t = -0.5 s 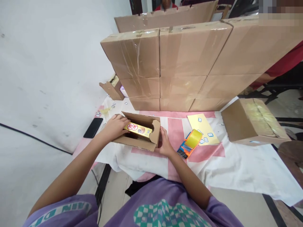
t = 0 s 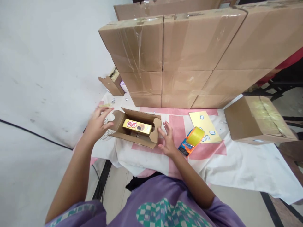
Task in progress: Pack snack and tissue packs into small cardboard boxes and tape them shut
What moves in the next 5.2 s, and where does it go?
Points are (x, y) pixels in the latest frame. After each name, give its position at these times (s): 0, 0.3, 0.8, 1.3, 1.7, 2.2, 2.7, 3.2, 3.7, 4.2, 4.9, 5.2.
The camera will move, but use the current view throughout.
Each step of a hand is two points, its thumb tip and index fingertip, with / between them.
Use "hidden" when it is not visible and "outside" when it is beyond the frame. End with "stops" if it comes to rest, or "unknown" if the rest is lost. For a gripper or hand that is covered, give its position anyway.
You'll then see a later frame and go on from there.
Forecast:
small cardboard box: (135, 128) (140, 128) (140, 126) (146, 126) stops
orange and blue tape dispenser with yellow tape: (192, 141) (192, 141) (192, 141) (186, 141) (180, 141) (189, 138) (188, 138) stops
strip of clear tape: hidden hidden hidden hidden hidden (179, 165) (183, 178) (150, 158) (144, 141) (152, 140) (147, 125) hidden
left hand: (116, 122)/(118, 111) (126, 132)/(120, 117) (140, 137)/(139, 123) (156, 147)/(155, 142) (181, 155)/(182, 156) (179, 159)/(179, 164) (183, 171)/(181, 181) (154, 157)/(154, 162) (145, 141)/(139, 127) (146, 144)/(140, 128) (146, 136)/(146, 122) (146, 136)/(148, 128)
right hand: (154, 145)/(157, 128) (159, 128)/(158, 125) (207, 142)/(215, 140) (193, 141)/(183, 136) (195, 131)/(183, 141) (209, 128)/(200, 133) unknown

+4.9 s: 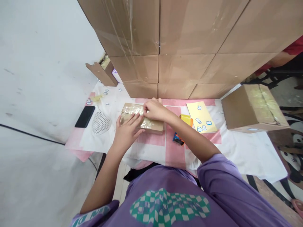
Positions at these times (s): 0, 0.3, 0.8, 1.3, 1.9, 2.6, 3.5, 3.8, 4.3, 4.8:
small blue-edged white sticker: (198, 120) (198, 120) hidden hidden (210, 122) (164, 133) (166, 124) (166, 121) stops
left hand: (143, 128)/(142, 114) (142, 128)/(144, 120) (142, 130)/(145, 119) (142, 130)/(145, 119) (144, 130)/(146, 120) (157, 136)/(159, 136) (117, 114)/(112, 120) (112, 115)/(110, 120) (161, 138)/(164, 138) (147, 126)/(145, 119)
right hand: (144, 113)/(146, 114) (178, 103)/(176, 96) (201, 121)/(195, 117) (203, 120)/(199, 121) (206, 120)/(206, 122) (162, 138)/(163, 134) (164, 127)/(161, 125) (166, 132)/(164, 122) (173, 139)/(168, 139) (195, 122)/(192, 124)

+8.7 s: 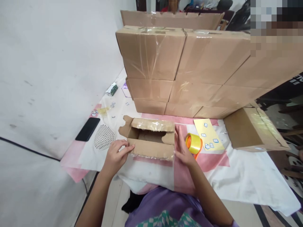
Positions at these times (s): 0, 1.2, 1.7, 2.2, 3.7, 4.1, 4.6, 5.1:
small cardboard box: (151, 139) (153, 137) (153, 140) (153, 142) (149, 133) stops
dark green and white snack pack: (113, 90) (113, 90) (107, 91) (94, 91) (153, 135) (153, 133) (151, 136) (151, 136)
left hand: (127, 148)/(134, 147) (118, 136)/(119, 140) (111, 92)/(108, 91) (92, 88)/(88, 89) (148, 141)/(149, 133) (146, 140)/(148, 133) (149, 130)/(144, 122) (134, 150)/(134, 131)
right hand: (172, 152)/(178, 126) (178, 127)/(182, 117) unknown

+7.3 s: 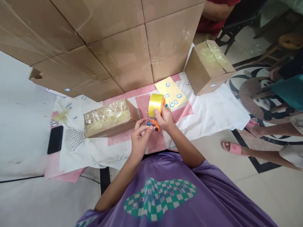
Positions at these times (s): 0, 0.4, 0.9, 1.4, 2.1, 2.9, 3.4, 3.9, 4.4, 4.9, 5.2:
orange and blue tape dispenser with yellow tape: (156, 110) (161, 107) hidden hidden (159, 108) stops
small blue-edged white sticker: (167, 96) (167, 96) (167, 96) (167, 96) (167, 96) (167, 96) (167, 96) (167, 94) (136, 123) (133, 121) (132, 120)
strip of clear tape: hidden (153, 131) (136, 143) (122, 137) (111, 123) (115, 112) hidden hidden hidden hidden hidden
left hand: (153, 126)/(153, 128) (155, 130)/(154, 139) (137, 135)/(138, 142) (126, 133)/(116, 124) (116, 138)/(103, 129) (121, 128)/(113, 117) (123, 129)/(110, 118) (121, 130)/(110, 120) (114, 136)/(108, 126) stops
right hand: (154, 108)/(154, 112) (168, 96)/(161, 101) unknown

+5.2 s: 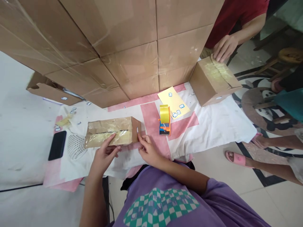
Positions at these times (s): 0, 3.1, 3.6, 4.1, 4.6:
small cardboard box: (113, 132) (208, 72) stops
small cardboard box: (53, 89) hidden hidden hidden (117, 126)
purple tissue pack: hidden (43, 93) (50, 90) (38, 124) (18, 147)
left hand: (120, 147)/(114, 135) (61, 105)/(44, 100) (54, 91)/(42, 89) outside/(5, 113) (44, 160)/(42, 151)

